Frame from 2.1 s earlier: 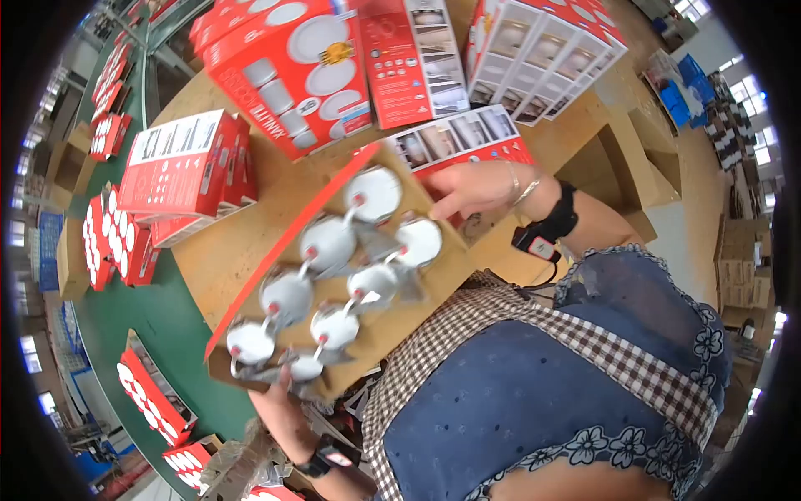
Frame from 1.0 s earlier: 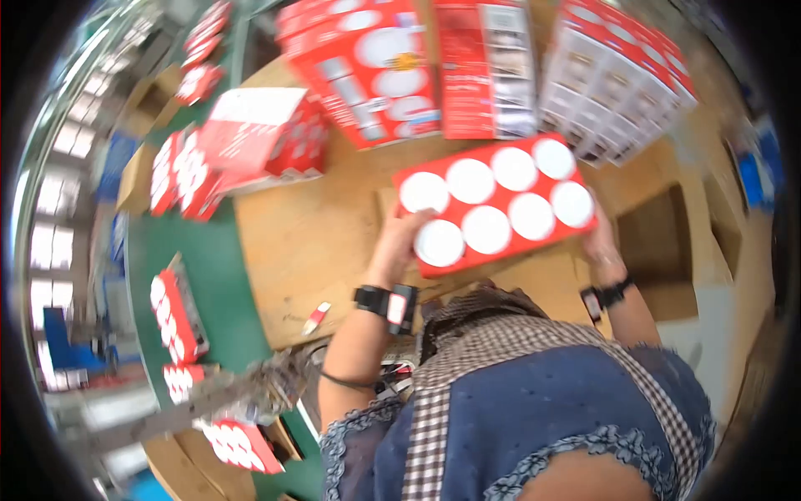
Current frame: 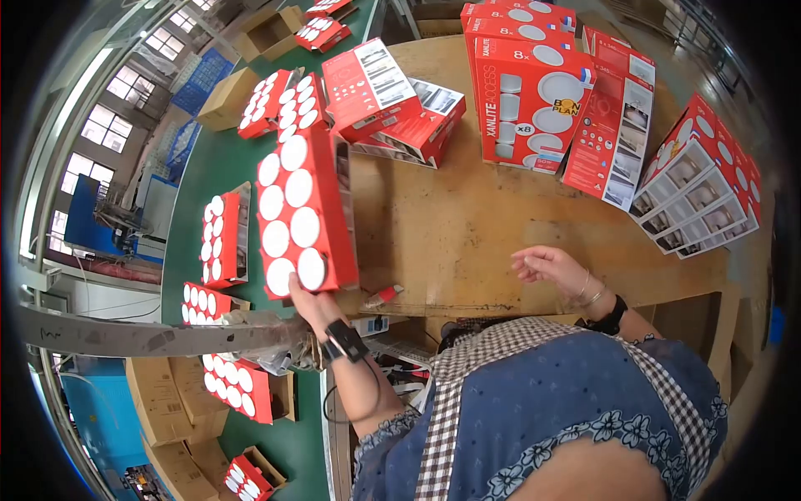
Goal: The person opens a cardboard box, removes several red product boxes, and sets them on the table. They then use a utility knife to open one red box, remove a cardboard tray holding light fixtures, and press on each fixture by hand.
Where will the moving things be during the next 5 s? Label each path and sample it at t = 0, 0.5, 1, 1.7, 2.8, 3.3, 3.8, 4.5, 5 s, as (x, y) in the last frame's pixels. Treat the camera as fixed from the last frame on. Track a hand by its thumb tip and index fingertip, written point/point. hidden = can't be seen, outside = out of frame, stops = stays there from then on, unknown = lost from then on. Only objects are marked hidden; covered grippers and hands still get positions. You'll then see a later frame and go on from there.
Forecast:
red tray of eight round white lights: (300, 213) (255, 228) stops
empty red Xanlite box: (343, 200) (284, 213) (286, 229) stops
red Xanlite product box: (368, 85) (368, 85) (376, 91) (435, 208) (472, 205) (458, 199) (462, 200) (468, 190) (464, 189)
red utility knife: (383, 297) (383, 297) (383, 297) (383, 297) hidden hidden (381, 227) (401, 220) (402, 212)
left hand: (289, 273)/(297, 262) (246, 258)/(260, 271) (316, 113)/(326, 125) (451, 298)/(424, 261) (365, 158)/(378, 153) (358, 180)/(359, 159) (399, 227)/(383, 215) (416, 212)/(397, 208) (419, 206)/(400, 201)
right hand: (527, 258)/(514, 258) (529, 248)/(518, 249) (499, 233)/(494, 235) (516, 220)/(505, 210) (504, 300)/(518, 236) (464, 289)/(484, 186) (477, 282)/(483, 239) (497, 266)/(507, 225) (492, 269)/(502, 229)

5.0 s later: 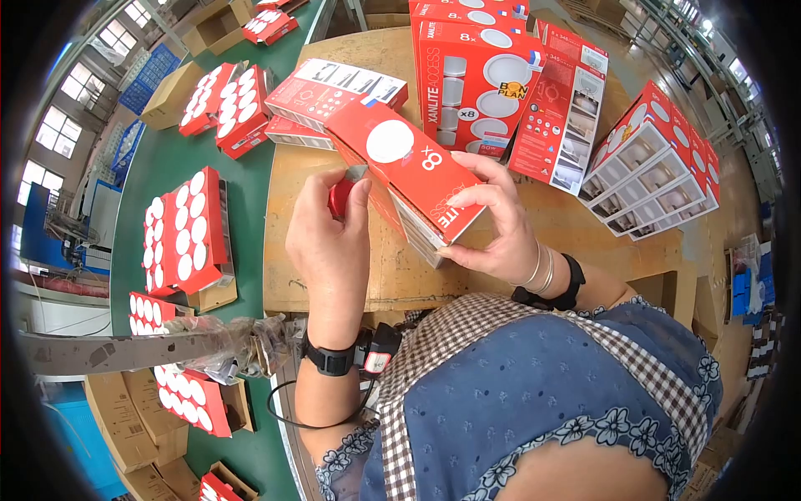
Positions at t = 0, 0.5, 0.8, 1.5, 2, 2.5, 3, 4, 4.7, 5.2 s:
red Xanlite product box: (407, 175) (405, 176) (401, 178) (399, 181) (389, 181) (380, 184) (379, 174) (383, 168) (383, 166) (389, 172)
red utility knife: (344, 193) (344, 193) (339, 196) (340, 202) (334, 203) (329, 210) (352, 213) (340, 193) (350, 193) (284, 193)
left hand: (362, 183)/(342, 180) (361, 182)/(340, 179) (352, 184)/(332, 181) (359, 190)/(341, 192) (355, 198)/(336, 194) (354, 207)/(334, 196) (367, 210)/(353, 199) (363, 191)/(343, 181) (366, 180)/(347, 181) (308, 180)/(290, 166)
right hand: (442, 248)/(452, 202) (443, 250)/(452, 204) (439, 253)/(446, 209) (437, 255)/(443, 212) (437, 249)/(439, 208) (435, 237)/(433, 197) (442, 210)/(433, 170) (449, 204)/(440, 162) (444, 210)/(437, 168) (467, 196)/(451, 154)

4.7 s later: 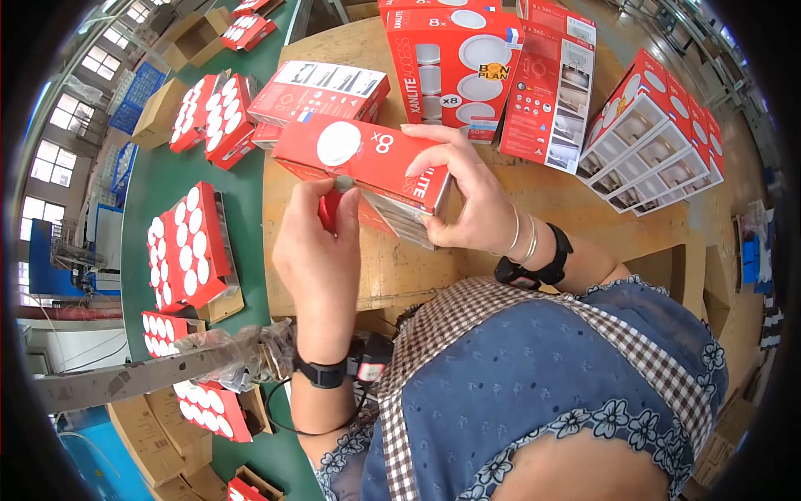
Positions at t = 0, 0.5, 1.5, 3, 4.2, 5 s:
red Xanlite product box: (363, 173) (369, 178) (436, 165) (423, 167) (427, 164) (441, 160)
red utility knife: (333, 204) (269, 211) (354, 168) (335, 167) (391, 123) (394, 199)
left hand: (348, 189)/(328, 192) (290, 196)/(271, 184) (405, 177)/(369, 133) (392, 187)/(356, 143) (383, 121)/(393, 95) (390, 183)/(417, 148)
right hand: (431, 210)/(418, 170) (454, 193)/(431, 153) (446, 169)/(446, 153) (456, 200)/(459, 191) (455, 200)/(451, 193) (454, 169)/(458, 152)

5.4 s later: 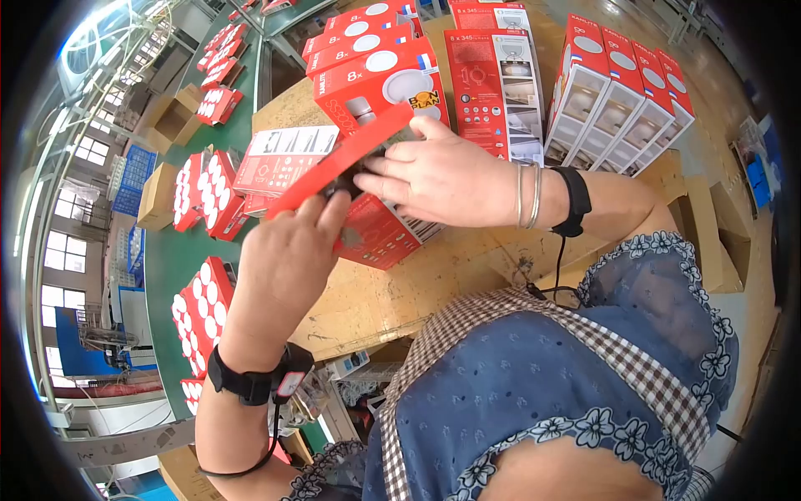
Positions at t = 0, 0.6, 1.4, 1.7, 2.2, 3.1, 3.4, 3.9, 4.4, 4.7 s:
red Xanlite product box: (369, 207) (368, 187) (360, 206) (357, 221) (380, 218) (472, 250) (447, 252) (451, 255) (501, 240) (532, 231)
red utility knife: hidden hidden (286, 245) (325, 251) (315, 225) (336, 270) (341, 279) (347, 292) (335, 281) (309, 285)
cardboard tray of eight light fixtures: hidden (352, 211) (352, 211) (352, 211) (352, 211) (356, 244) (350, 265) (356, 274) (392, 265) (380, 278)
left hand: (329, 239)/(331, 198) (337, 252)/(358, 207) (286, 243)/(275, 222) (302, 249)/(297, 236) (308, 228)/(307, 204) (356, 258)/(354, 259) (355, 272)/(354, 276) (358, 282)/(359, 291) (347, 273)/(348, 279) (320, 281)/(318, 288)
right hand: (402, 202)/(369, 180) (376, 166)/(376, 106) (388, 141)/(406, 139) (390, 175)/(406, 172) (413, 168)/(424, 157) (550, 224)/(537, 208) (556, 203)/(552, 199) (506, 203)/(496, 206) (553, 191)/(544, 198) (583, 183)/(574, 190)

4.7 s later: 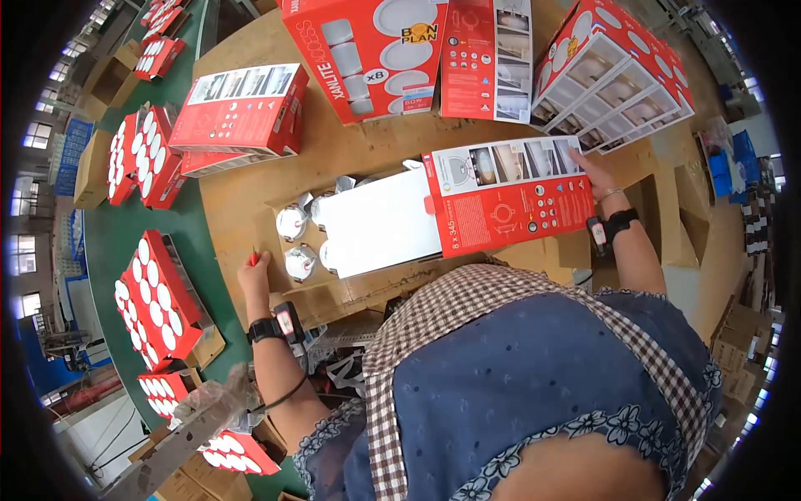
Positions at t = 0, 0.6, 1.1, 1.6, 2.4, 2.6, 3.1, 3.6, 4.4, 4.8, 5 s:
red Xanlite product box: (508, 194) (504, 192) (505, 196) (552, 184) (534, 207) (525, 199) (516, 200) (529, 195) (532, 187) stops
red utility knife: (254, 258) (316, 239) (309, 234) (291, 248) (368, 221) (464, 205) (452, 210) (264, 306) (255, 303) (280, 290) (268, 299)
cardboard tray of eight light fixtures: (335, 244) (309, 222) (309, 222) (309, 222) (309, 222) (309, 222) (309, 222) (309, 222) (308, 220) (326, 217) (336, 217)
white paper sheet: (380, 223) (395, 218) (394, 208) (353, 210) (526, 210) (559, 192) hidden hidden hidden hidden hidden
left hand: (266, 252)/(265, 260) (335, 235)/(317, 233) (322, 226)/(319, 231) (298, 239)/(292, 241) (388, 213)/(378, 209) (467, 200)/(458, 193) (466, 209)/(467, 211) (272, 289)/(270, 288) (256, 287)/(251, 285) (283, 282)/(280, 282) (276, 287)/(273, 284)
right hand: (569, 150)/(557, 155) (568, 146)/(556, 153) (575, 152)/(564, 160) (623, 163)/(609, 167) (608, 184)/(593, 187) (603, 179)/(586, 180) (590, 171)/(574, 172) (584, 173)/(590, 160) (368, 219)/(377, 208) (385, 201)/(377, 192) (392, 205)/(384, 200)

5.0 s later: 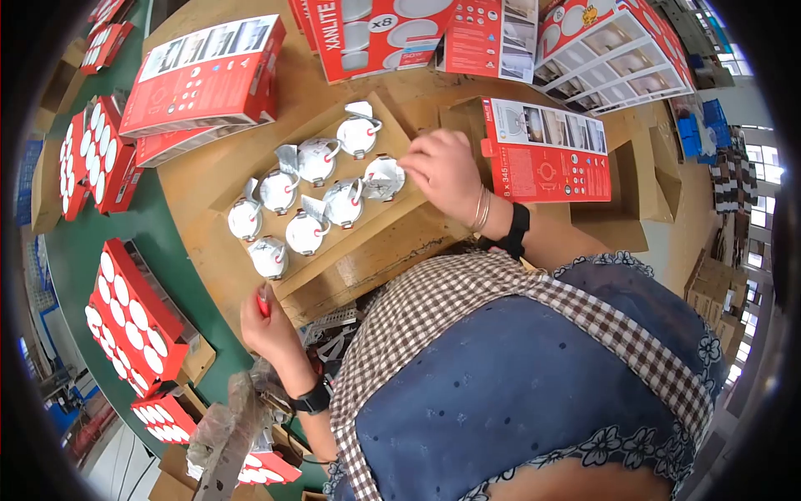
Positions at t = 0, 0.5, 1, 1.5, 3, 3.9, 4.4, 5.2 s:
red utility knife: (263, 303) (368, 209) (384, 204) (397, 196) (405, 189) (344, 248) (289, 302) (321, 313)
left hand: (270, 286)/(266, 283) (364, 206)/(372, 190) (376, 200)/(381, 189) (384, 197)/(396, 180) (393, 186)/(404, 171) (333, 239)/(332, 221) (290, 278)/(285, 280) (323, 298)/(309, 292)
right hand: (412, 167)/(402, 162) (418, 178)/(415, 171) (426, 166)/(426, 165) (422, 168)/(424, 168) (430, 159)/(430, 156) (397, 179)/(396, 174) (412, 154)/(408, 139) (385, 106)/(369, 85)

